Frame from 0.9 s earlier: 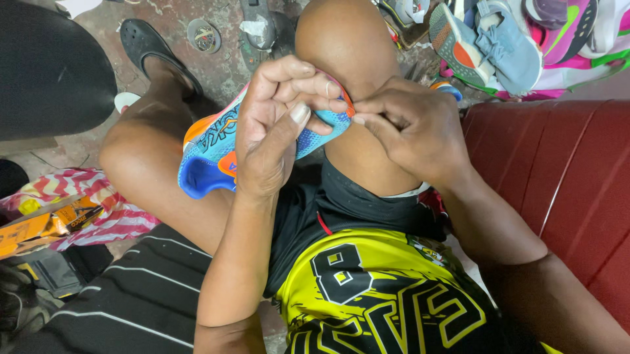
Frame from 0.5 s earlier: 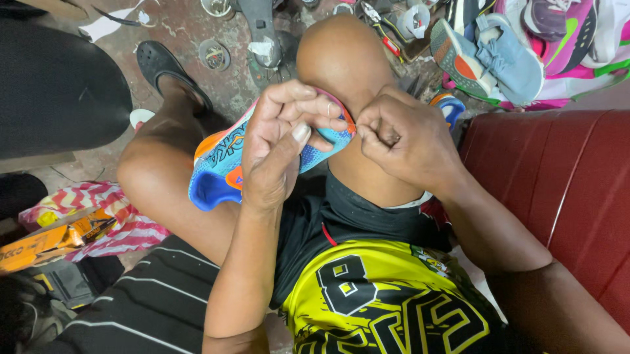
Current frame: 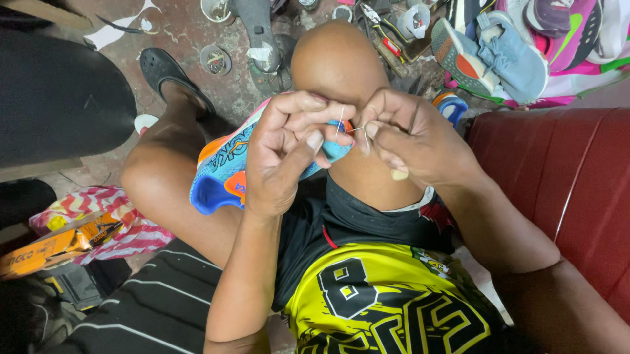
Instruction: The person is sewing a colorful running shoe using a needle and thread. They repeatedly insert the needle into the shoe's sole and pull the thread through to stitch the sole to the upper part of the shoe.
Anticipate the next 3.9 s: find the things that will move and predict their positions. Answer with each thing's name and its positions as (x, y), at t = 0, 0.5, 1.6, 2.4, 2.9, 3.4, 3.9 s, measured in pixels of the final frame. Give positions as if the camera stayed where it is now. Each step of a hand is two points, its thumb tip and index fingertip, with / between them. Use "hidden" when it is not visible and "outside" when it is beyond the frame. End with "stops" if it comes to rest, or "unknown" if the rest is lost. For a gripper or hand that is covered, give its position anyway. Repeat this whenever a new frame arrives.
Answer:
wooden-handled stitching awl: (402, 165) (458, 130) hidden (403, 141) (401, 145) (399, 149) (423, 178)
white thread: (346, 126) (353, 128) (330, 121) (329, 118) (331, 121) (334, 123) (391, 138)
left hand: (316, 133)/(316, 102) (335, 128)/(342, 94) (304, 124)/(310, 89) (301, 124)/(310, 97) (303, 124)/(314, 94) (305, 128)/(315, 97) (347, 161)/(356, 120)
right hand: (369, 129)/(367, 130) (418, 117)/(413, 99) (353, 139)/(356, 135) (358, 137)/(363, 131) (352, 145)/(357, 133) (361, 151)/(369, 134) (422, 139)/(420, 149)

